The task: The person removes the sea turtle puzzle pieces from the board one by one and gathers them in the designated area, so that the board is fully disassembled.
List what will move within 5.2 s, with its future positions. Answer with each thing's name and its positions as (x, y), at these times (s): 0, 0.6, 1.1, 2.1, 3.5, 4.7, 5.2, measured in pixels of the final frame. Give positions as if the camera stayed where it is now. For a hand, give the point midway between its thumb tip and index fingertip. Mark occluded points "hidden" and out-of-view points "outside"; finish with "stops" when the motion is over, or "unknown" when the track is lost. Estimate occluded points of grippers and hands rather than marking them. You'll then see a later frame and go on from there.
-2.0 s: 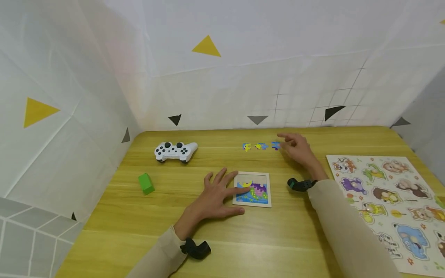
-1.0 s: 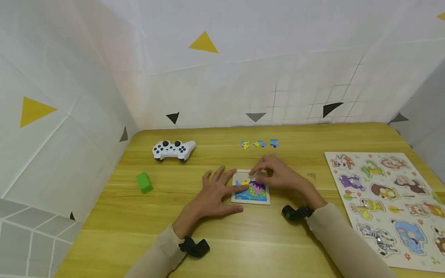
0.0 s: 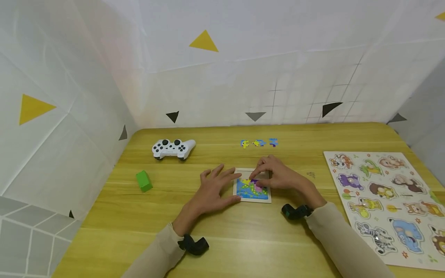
blue and yellow puzzle piece: (243, 183) (243, 183) (243, 183) (243, 183) (245, 183) (245, 179) (249, 166)
left hand: (246, 186) (244, 187) (244, 188) (244, 186) (245, 199) unknown
right hand: (258, 183) (252, 184) (250, 186) (250, 186) (250, 185) (251, 179) (255, 166)

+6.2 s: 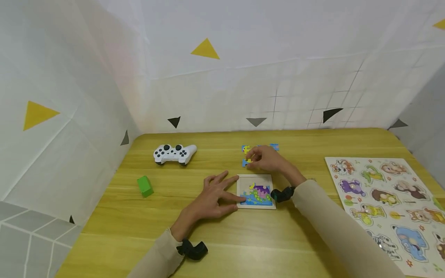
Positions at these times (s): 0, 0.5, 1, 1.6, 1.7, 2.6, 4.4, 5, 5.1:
right hand: (251, 163) (251, 163) (251, 161) (251, 159) (251, 160) (260, 171) (260, 188) stops

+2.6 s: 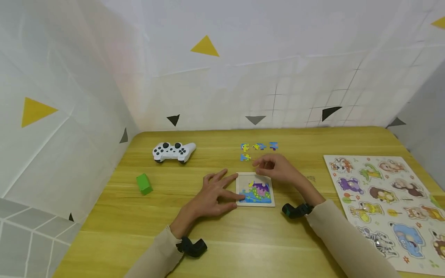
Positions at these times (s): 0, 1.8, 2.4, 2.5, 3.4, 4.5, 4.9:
green, yellow and purple puzzle piece: (255, 188) (255, 188) (255, 187) (255, 187) (255, 187) (257, 179) (259, 172)
right hand: (259, 169) (259, 186) (257, 188) (256, 189) (258, 188) (262, 177) (262, 172)

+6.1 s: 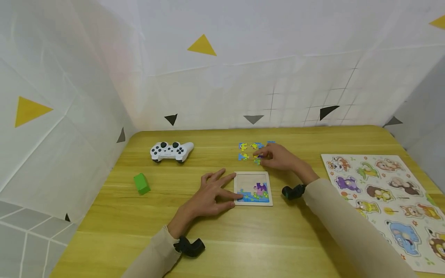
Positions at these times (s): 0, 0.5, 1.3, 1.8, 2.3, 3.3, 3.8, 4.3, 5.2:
right hand: (262, 159) (262, 157) (262, 155) (261, 165) (263, 181) (265, 188) stops

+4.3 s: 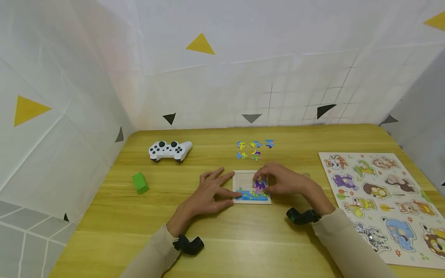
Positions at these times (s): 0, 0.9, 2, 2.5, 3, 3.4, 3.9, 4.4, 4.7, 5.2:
purple and pink puzzle piece: (259, 185) (259, 185) (267, 172) (271, 166) (272, 162) (271, 160) (271, 156) stops
right hand: (264, 187) (264, 187) (271, 174) (275, 168) (276, 164) (275, 161) (275, 157) stops

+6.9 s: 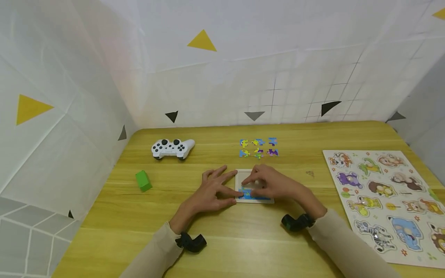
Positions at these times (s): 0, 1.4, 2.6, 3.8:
right hand: (251, 190) (250, 196) stops

